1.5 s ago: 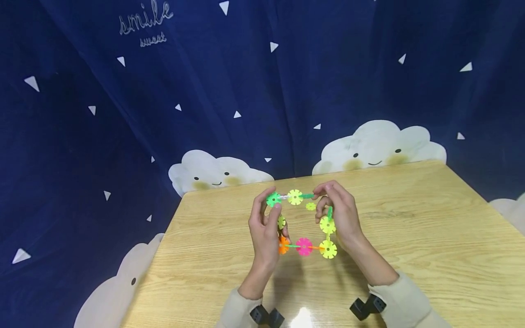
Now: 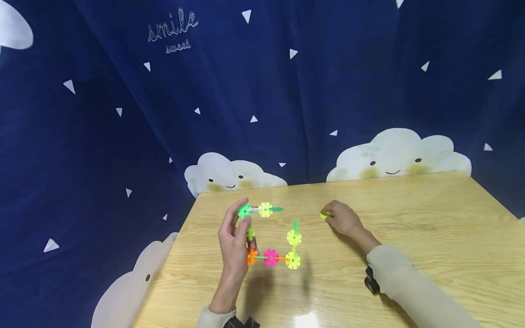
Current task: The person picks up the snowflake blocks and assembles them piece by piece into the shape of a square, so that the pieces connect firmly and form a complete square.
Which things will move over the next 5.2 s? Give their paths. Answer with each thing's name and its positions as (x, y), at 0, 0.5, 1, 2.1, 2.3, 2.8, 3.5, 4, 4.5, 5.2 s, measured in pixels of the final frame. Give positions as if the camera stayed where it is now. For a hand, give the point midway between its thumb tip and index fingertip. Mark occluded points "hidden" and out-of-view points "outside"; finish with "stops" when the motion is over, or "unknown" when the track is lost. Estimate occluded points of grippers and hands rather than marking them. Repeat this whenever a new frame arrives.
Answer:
multicolored square frame of snowflake blocks: (271, 236) (276, 238) (281, 238) (299, 233) (301, 234) (304, 235) (307, 235) (307, 235) (307, 234) (313, 235)
yellow-green snowflake block: (324, 215) (328, 220) (325, 219) (320, 206) (319, 205) (319, 205) (322, 204) (322, 206) (321, 207) (327, 203)
left hand: (251, 208) (258, 207) (263, 207) (277, 204) (279, 204) (282, 208) (285, 210) (284, 209) (284, 208) (290, 208)

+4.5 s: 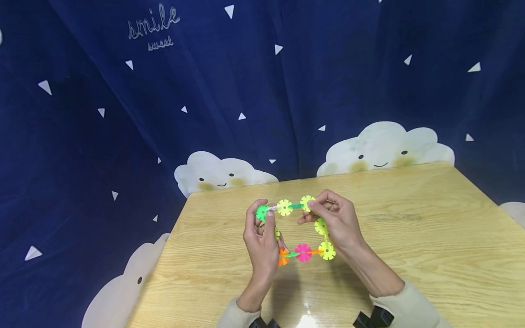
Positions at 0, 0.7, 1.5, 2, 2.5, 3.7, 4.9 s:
multicolored square frame of snowflake blocks: (296, 231) (302, 230) (293, 214) (302, 217) (315, 228) (314, 236) (316, 242)
yellow-green snowflake block: (308, 203) (312, 199) (296, 180) (293, 184) (294, 204) (289, 210) (292, 215)
left hand: (273, 206) (279, 205) (264, 195) (269, 205) (285, 213) (291, 211) (295, 216)
right hand: (310, 206) (315, 202) (319, 206) (331, 206) (335, 199) (316, 216) (319, 221)

